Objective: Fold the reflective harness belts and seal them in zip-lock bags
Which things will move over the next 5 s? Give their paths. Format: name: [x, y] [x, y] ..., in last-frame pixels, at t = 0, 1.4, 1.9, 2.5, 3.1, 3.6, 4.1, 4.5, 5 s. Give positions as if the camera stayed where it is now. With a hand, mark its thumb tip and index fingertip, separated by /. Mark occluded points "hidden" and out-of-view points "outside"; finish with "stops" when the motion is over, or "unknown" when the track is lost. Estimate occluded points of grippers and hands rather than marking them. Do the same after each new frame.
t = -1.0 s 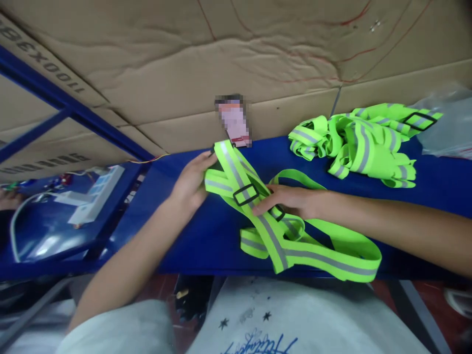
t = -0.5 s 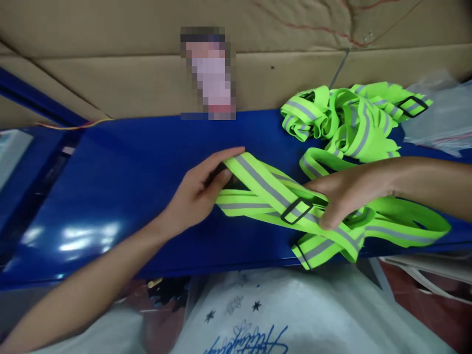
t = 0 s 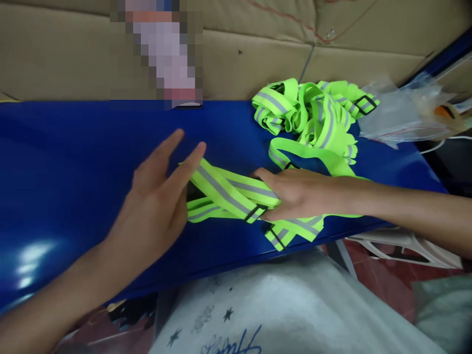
neon green reflective harness belt: [269, 200] [262, 203] [261, 198] [259, 195] [266, 188] [262, 191] [261, 196] [265, 194] [269, 196]
left hand: [192, 187]/[214, 153] [219, 202]/[225, 170] unknown
right hand: [264, 215]/[254, 182] [357, 219]/[347, 197] [378, 205]/[377, 196] [354, 204]/[346, 185] [384, 167]/[371, 160] [322, 182]/[306, 176] [290, 193]/[290, 198] [313, 196]/[318, 197] [313, 177]/[302, 176]

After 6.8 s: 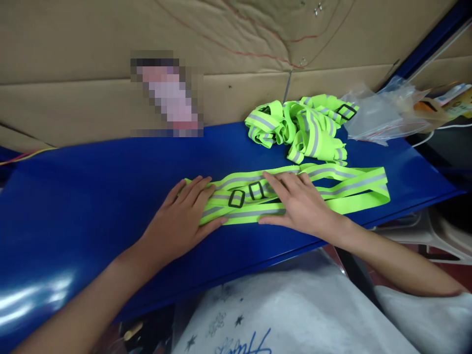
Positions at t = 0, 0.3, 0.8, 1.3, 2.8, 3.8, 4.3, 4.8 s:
neon green reflective harness belt: [271, 195] [271, 195] [268, 187] [275, 193] [288, 206] [278, 211] [275, 217] [274, 216]
left hand: [225, 217]/[217, 188] [225, 218]/[217, 187] [230, 221]/[219, 183] [215, 255]/[223, 212] [200, 266]/[220, 226] [191, 222]/[170, 210] [166, 221]/[169, 205] [180, 215]/[178, 206]
right hand: [259, 221]/[265, 176] [261, 219]/[274, 199] [264, 205]/[260, 165] [276, 190]/[260, 174] [207, 289]/[207, 252] [197, 196]/[176, 204] [178, 190]/[174, 195] [189, 189]/[172, 191]

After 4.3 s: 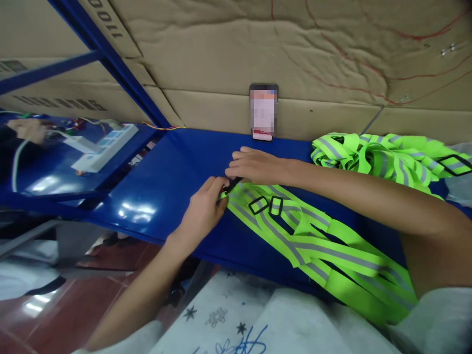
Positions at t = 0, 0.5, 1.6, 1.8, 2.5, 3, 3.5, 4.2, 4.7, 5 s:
neon green reflective harness belt: [310, 241] [309, 240] [298, 233] [298, 233] [294, 237] [285, 241] [259, 231] [247, 219] [231, 204] [230, 196]
left hand: [224, 197]/[230, 187] [235, 197]/[235, 190] [232, 188]/[223, 172] [232, 187]/[224, 173] [238, 194]/[245, 181] [246, 201]/[236, 175] [236, 194]/[235, 177] [231, 197]/[230, 176] [221, 195]/[227, 189] [225, 197]/[226, 174]
right hand: [240, 179]/[236, 181] [246, 181]/[235, 178] [250, 174]/[234, 175] [250, 176]/[233, 173] [254, 172]/[238, 176] [258, 187]/[247, 179] [250, 180]/[241, 176] [250, 186]/[239, 174] [244, 194]/[232, 186] [241, 188]/[232, 171]

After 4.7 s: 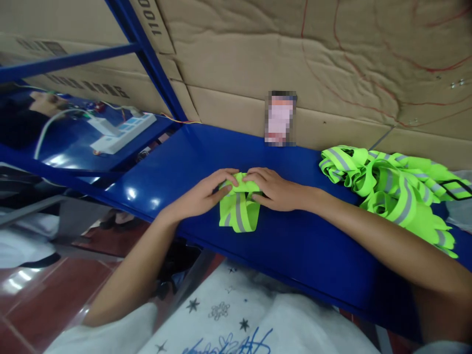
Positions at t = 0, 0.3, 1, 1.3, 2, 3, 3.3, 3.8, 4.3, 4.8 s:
neon green reflective harness belt: [240, 200] [239, 193] [235, 196] [234, 196] [235, 194] [256, 207] [296, 220] outside outside outside
left hand: [232, 190]/[238, 185] [234, 192]/[237, 172] [219, 213]/[235, 198] [219, 211]/[234, 196] [233, 208]/[236, 181] [264, 219]/[252, 162] [300, 240]/[298, 177] outside outside outside/[463, 220]
right hand: [253, 192]/[242, 183] [250, 187]/[243, 170] [247, 213]/[234, 193] [247, 212]/[236, 200] [249, 207]/[240, 190] [252, 215]/[254, 205] [283, 230]/[289, 218] outside unknown

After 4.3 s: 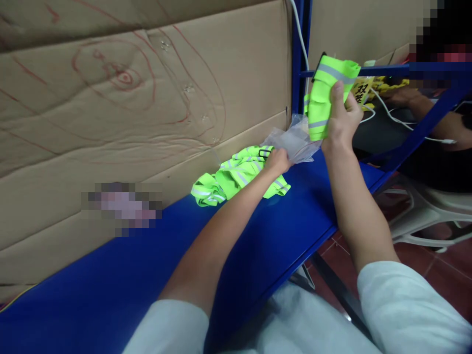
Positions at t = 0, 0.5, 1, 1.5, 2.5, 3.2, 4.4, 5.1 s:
neon green reflective harness belt: [328, 96] [298, 116] [267, 136] [228, 230] [223, 253] [216, 269] [216, 267] [175, 261]
clear zip-lock bag: [294, 145] [284, 147] [244, 179] [164, 242] [158, 280] [148, 292] [157, 284] [153, 295]
left hand: [295, 164]/[289, 159] [291, 164]/[285, 162] [247, 140]/[249, 143] [188, 243]/[181, 259] [214, 285]/[181, 240] [208, 304]/[187, 249] [215, 290]/[202, 247] [181, 300]/[174, 247]
right hand: [325, 85]/[314, 87] [304, 100]/[296, 110] [264, 126]/[264, 131] [203, 235]/[219, 231] [198, 257]/[220, 249] [195, 274]/[222, 262] [196, 265]/[204, 256] [187, 276]/[169, 232]

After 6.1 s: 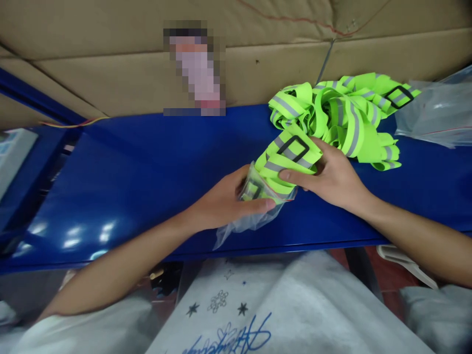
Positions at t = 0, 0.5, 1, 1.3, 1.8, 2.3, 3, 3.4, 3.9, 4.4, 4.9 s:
neon green reflective harness belt: [282, 171] [282, 184] [284, 190] [281, 186] [276, 191] [273, 195] [250, 209] [247, 217] [272, 198] [270, 217] [251, 233]
clear zip-lock bag: [249, 206] [246, 216] [241, 216] [249, 212] [252, 210] [256, 211] [245, 204] [246, 208] [272, 190] [267, 208] [254, 225]
left hand: [278, 205]/[274, 172] [276, 203]/[279, 181] [279, 215]/[282, 175] [275, 218]/[276, 170] [276, 202]/[282, 172] [276, 221]/[282, 167] [261, 162]/[271, 157] [264, 169]/[278, 166] [275, 207]/[272, 173] [281, 214]/[281, 181] [260, 230]/[276, 198]
right hand: [276, 176]/[287, 157] [284, 183]/[284, 158] [294, 198]/[290, 162] [286, 189]/[284, 153] [280, 191]/[285, 165] [279, 185]/[303, 174] [285, 201]/[256, 175] [276, 206]/[260, 197] [288, 169]/[285, 156] [282, 196]/[269, 195] [294, 173]/[292, 178]

